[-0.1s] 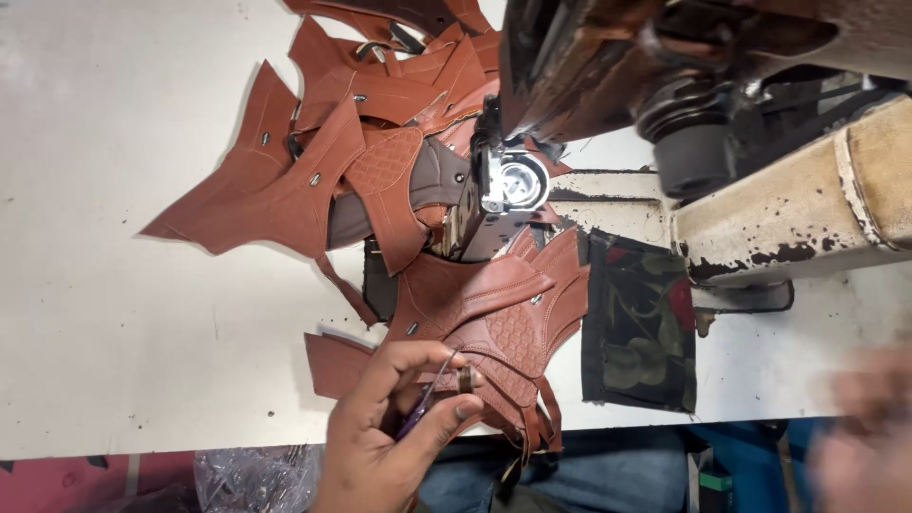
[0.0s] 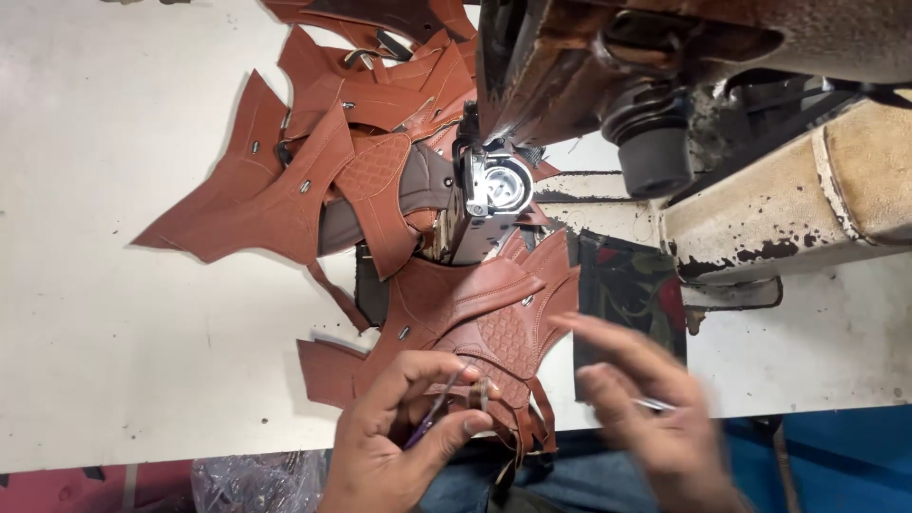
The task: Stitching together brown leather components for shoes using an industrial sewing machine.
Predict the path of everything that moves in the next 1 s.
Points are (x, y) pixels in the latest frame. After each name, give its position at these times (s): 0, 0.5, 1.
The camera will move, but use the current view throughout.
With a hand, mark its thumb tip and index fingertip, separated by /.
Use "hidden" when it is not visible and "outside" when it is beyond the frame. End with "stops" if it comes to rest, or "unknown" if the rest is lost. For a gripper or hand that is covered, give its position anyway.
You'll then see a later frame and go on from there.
small metal bobbin with brown thread: (479, 395) (456, 393) (457, 384)
purple-handled thread snips: (428, 420) (410, 422) (407, 405)
left hand: (474, 415)/(465, 373) (458, 417)/(447, 378) (465, 400)/(454, 362)
right hand: (587, 383)/(576, 332) (829, 372)/(807, 358) outside/(874, 377)

